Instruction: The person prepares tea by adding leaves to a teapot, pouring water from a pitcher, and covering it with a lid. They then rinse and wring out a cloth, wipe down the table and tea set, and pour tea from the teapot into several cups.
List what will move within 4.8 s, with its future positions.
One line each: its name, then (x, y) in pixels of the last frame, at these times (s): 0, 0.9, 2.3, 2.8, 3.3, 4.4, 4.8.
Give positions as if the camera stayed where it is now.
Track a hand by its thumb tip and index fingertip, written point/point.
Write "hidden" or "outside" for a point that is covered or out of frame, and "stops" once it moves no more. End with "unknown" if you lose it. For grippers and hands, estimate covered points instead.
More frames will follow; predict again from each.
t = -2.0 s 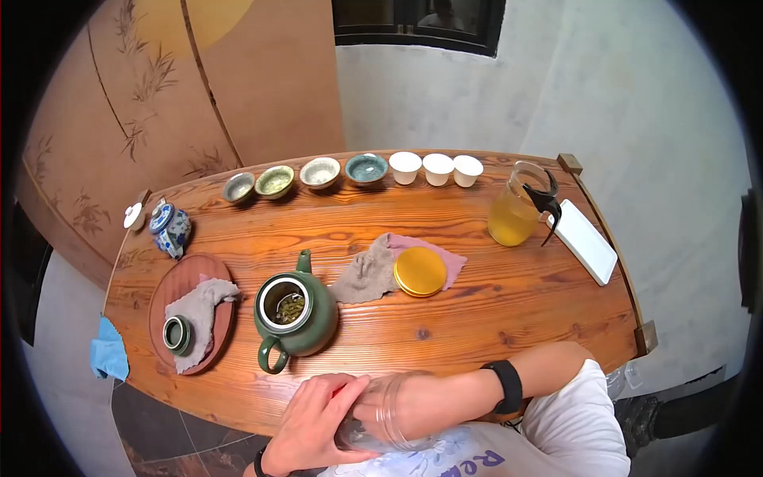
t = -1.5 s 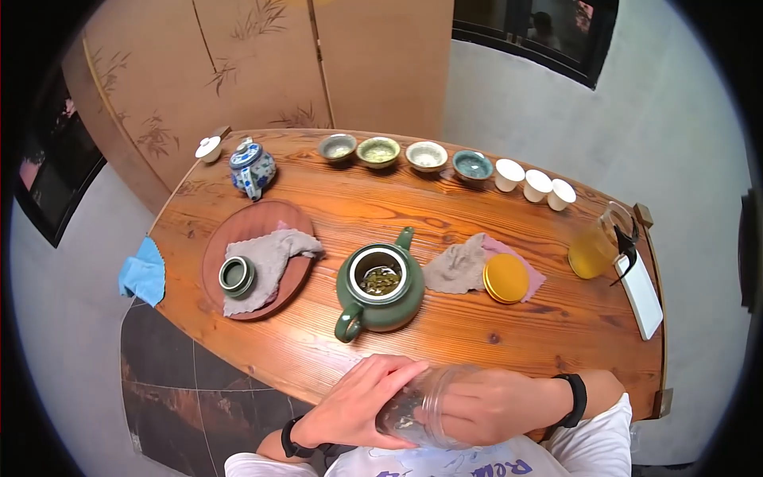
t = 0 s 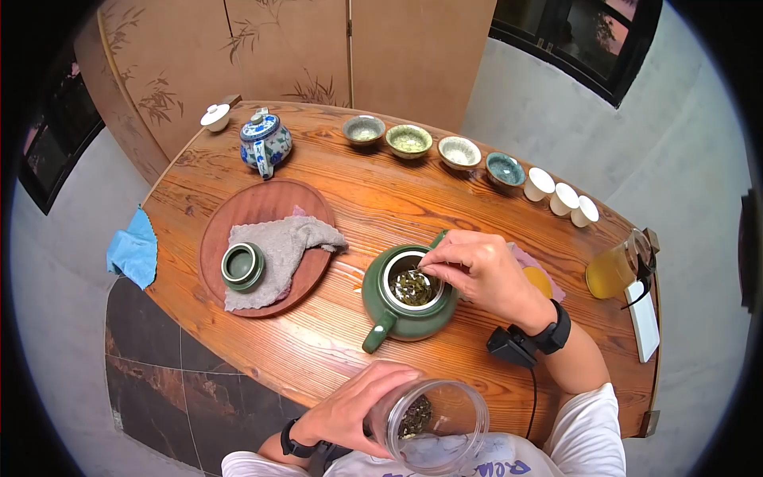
clear plastic tea jar: (427, 423) (434, 424) (148, 326) (182, 378) (211, 373) (353, 459) (366, 469)
gold jar lid: (536, 283) (536, 283) (536, 283) (536, 283) (536, 283) outside outside
left hand: (401, 455)/(415, 372) (409, 457)/(422, 376) (206, 378)/(115, 295) (217, 408)/(149, 354) (245, 406)/(176, 339) (376, 476)/(353, 400) (401, 475)/(381, 426)
right hand: (433, 272)/(431, 263) (440, 283)/(438, 275) (411, 374)/(389, 348) (238, 295)/(217, 246) (512, 279)/(519, 235) outside/(323, 452) outside

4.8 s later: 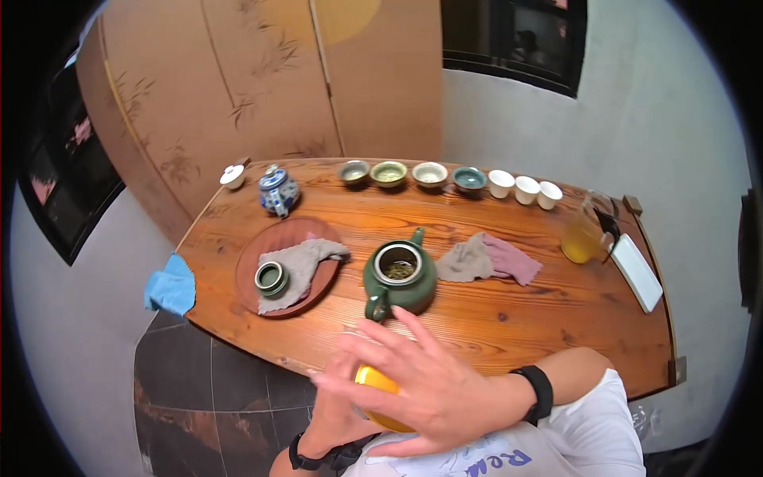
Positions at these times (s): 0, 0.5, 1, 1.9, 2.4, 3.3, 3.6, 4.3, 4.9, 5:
clear plastic tea jar: (370, 403) (194, 287) (206, 239) stops
gold jar lid: (381, 394) (161, 266) (188, 215) stops
glass pitcher with black handle: (588, 229) (588, 229) (588, 229) (586, 223) (578, 212) (433, 233) (415, 235) (408, 237) stops
left hand: (403, 412)/(374, 349) (212, 306)/(175, 275) (216, 236)/(190, 227) (243, 291)/(237, 284) (366, 338)/(366, 326) (378, 364)/(380, 349) stops
right hand: (376, 437)/(330, 380) (470, 282)/(458, 244) (475, 285)/(470, 250) (612, 224)/(609, 235) (625, 211)/(614, 220) (468, 235)/(485, 237) (451, 241)/(472, 238) (444, 246)/(472, 237) (442, 248)/(465, 238) (442, 248)/(463, 238)

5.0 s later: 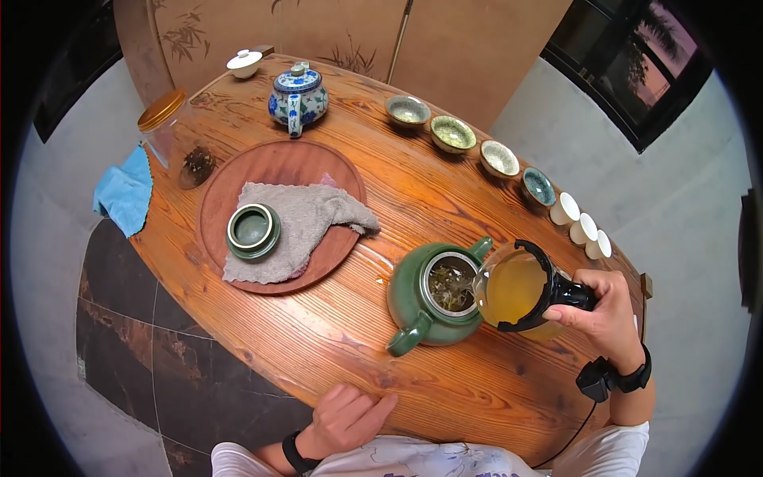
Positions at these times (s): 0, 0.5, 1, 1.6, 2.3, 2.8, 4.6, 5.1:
glass pitcher with black handle: (520, 290) (517, 289) (515, 289) (515, 292) (606, 294) (618, 298) stops
white rectangular tray: (637, 354) (637, 354) (637, 354) (637, 354) (637, 354) (637, 354) hidden (627, 374)
right hand: (544, 316)/(565, 308) (544, 317)/(563, 305) (544, 316)/(561, 307) (553, 316)/(567, 312) (664, 308)/(649, 314) (652, 306)/(645, 312) unknown

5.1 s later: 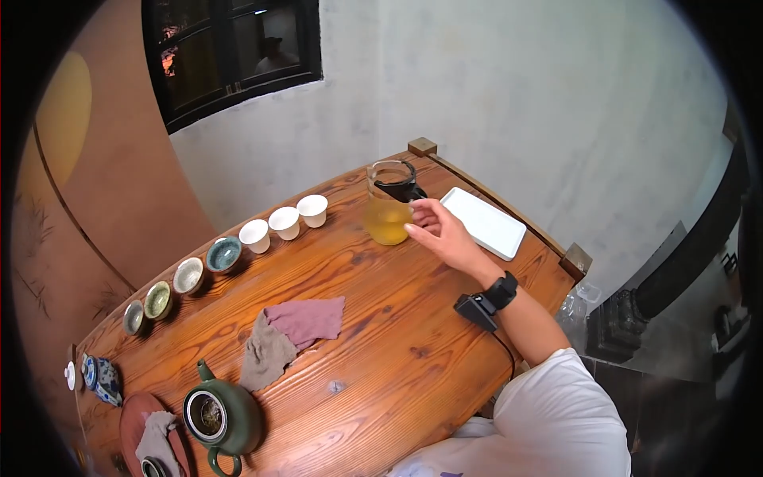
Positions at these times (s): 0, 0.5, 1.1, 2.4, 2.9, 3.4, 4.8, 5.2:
green teapot lid: (154, 469) (154, 469) (154, 469) (155, 470) (204, 442) (197, 395) (147, 415) (155, 408)
glass pitcher with black handle: (391, 203) (393, 203) (400, 189) (397, 184) (397, 184) (397, 184) (397, 184) (389, 193)

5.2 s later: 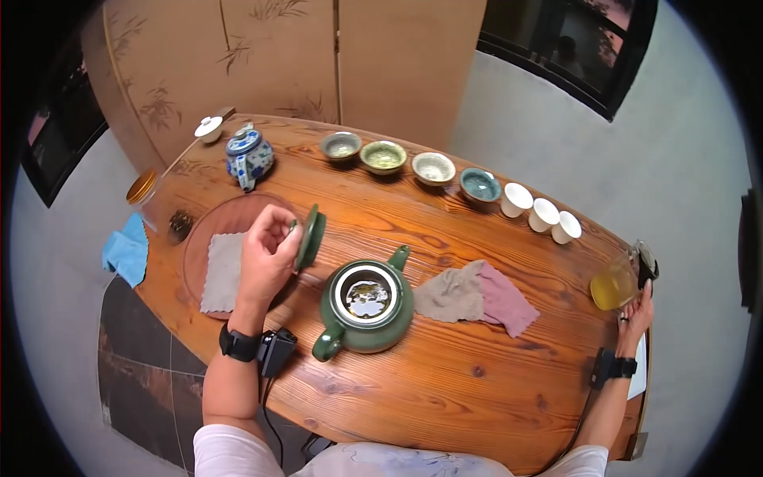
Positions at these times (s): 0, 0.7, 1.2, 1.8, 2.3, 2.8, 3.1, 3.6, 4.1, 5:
green teapot lid: (309, 237) (312, 245) (312, 252) (306, 260) (305, 265) (307, 264) (308, 265) (311, 264) (331, 273) (371, 290)
glass pitcher with black handle: (622, 278) (477, 298) (426, 298) (403, 298) (397, 297) (394, 297) (397, 297) (399, 298) (526, 277) (621, 283)
left hand: (301, 228)/(294, 226) (305, 242)/(291, 237) (305, 253)/(286, 245) (295, 265)/(278, 249) (296, 271)/(278, 251) (297, 270)/(280, 250) (299, 269)/(281, 250) (303, 268)/(286, 249) (325, 275)/(310, 260) (371, 294)/(361, 274)
right hand: (650, 281)/(642, 300) (518, 307)/(522, 309) (454, 313)/(471, 312) (431, 309)/(449, 303) (426, 309)/(450, 302) (426, 310)/(450, 302) (430, 311)/(453, 304) (437, 311)/(458, 304) (592, 278)/(580, 287) (646, 289)/(639, 301)

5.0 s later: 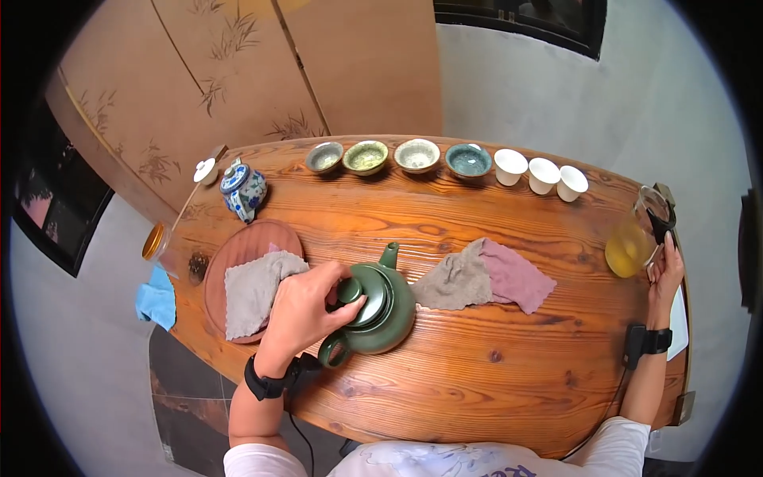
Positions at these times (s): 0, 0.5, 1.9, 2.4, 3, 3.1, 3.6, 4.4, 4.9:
green teapot: (372, 310) (372, 310) (372, 310) (372, 310) (367, 308) (367, 307) (267, 283) (232, 287) (233, 286)
green teapot lid: (361, 295) (364, 298) (364, 301) (358, 298) (358, 298) (356, 297) (247, 274) (212, 277) (214, 277)
glass pitcher with black handle: (638, 234) (653, 233) (671, 229) (667, 229) (664, 236) stops
grey and pink cloth: (483, 275) (483, 275) (483, 275) (483, 275) (483, 275) (483, 275) (483, 275) (418, 266) (386, 348)
left hand: (358, 298)/(344, 282) (362, 304)/(354, 287) (361, 308)/(372, 284) (348, 314)/(332, 279) (339, 346)/(340, 360) (332, 341)/(333, 361) (226, 326)/(244, 328) (199, 311)/(207, 328) (199, 318)/(206, 318)
right hand: (669, 234)/(664, 249) (675, 234)/(669, 242) (684, 231)/(680, 234) (687, 232)/(679, 238) (692, 237)/(704, 227) (681, 235)/(691, 220) (536, 292)/(535, 262) (383, 312)/(386, 265) (401, 382)/(381, 377)

